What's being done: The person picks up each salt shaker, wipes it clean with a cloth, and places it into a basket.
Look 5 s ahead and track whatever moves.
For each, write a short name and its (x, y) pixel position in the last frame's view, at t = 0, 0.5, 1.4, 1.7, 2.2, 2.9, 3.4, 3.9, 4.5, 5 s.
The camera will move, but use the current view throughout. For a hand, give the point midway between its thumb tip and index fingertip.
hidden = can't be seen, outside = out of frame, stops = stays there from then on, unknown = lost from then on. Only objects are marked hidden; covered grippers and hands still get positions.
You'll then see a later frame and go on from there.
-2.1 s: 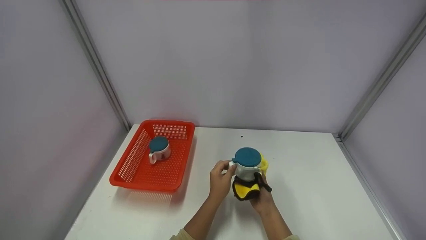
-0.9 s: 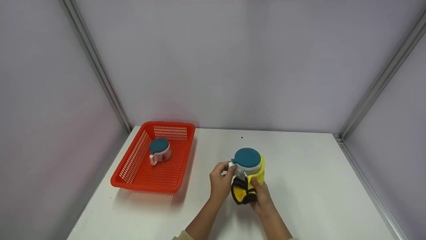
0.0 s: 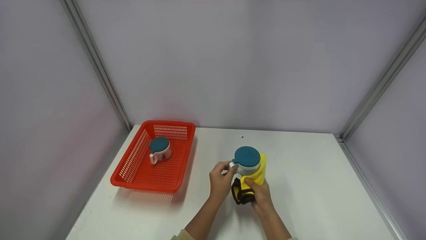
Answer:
white shaker with teal lid: (247, 162) (247, 161) (246, 160) (246, 160) (246, 161) (245, 162) (246, 163) (245, 164) (244, 165) (237, 165)
yellow cloth with black trim: (250, 181) (250, 181) (249, 184) (250, 182) (250, 181) (252, 182) (255, 183) (259, 179) (260, 177) (259, 170)
left hand: (235, 164) (236, 165) (233, 164) (234, 164) (234, 164) (233, 165) (234, 166) (232, 166) (233, 166) (224, 164)
right hand: (247, 175) (248, 175) (246, 176) (247, 175) (248, 173) (255, 171) (257, 172) (259, 171) (259, 169) (257, 166)

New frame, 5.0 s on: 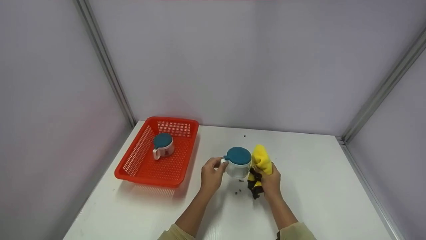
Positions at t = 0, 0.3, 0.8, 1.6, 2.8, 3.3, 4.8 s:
white shaker with teal lid: (238, 163) (232, 162) (217, 158) (192, 151) (168, 157) (169, 159) (173, 160)
yellow cloth with black trim: (260, 169) (268, 166) (275, 173) (275, 180) stops
left hand: (226, 162) (218, 161) (204, 159) (178, 153) (155, 158) (158, 158) (164, 157)
right hand: (258, 165) (266, 162) (276, 168) (275, 179) stops

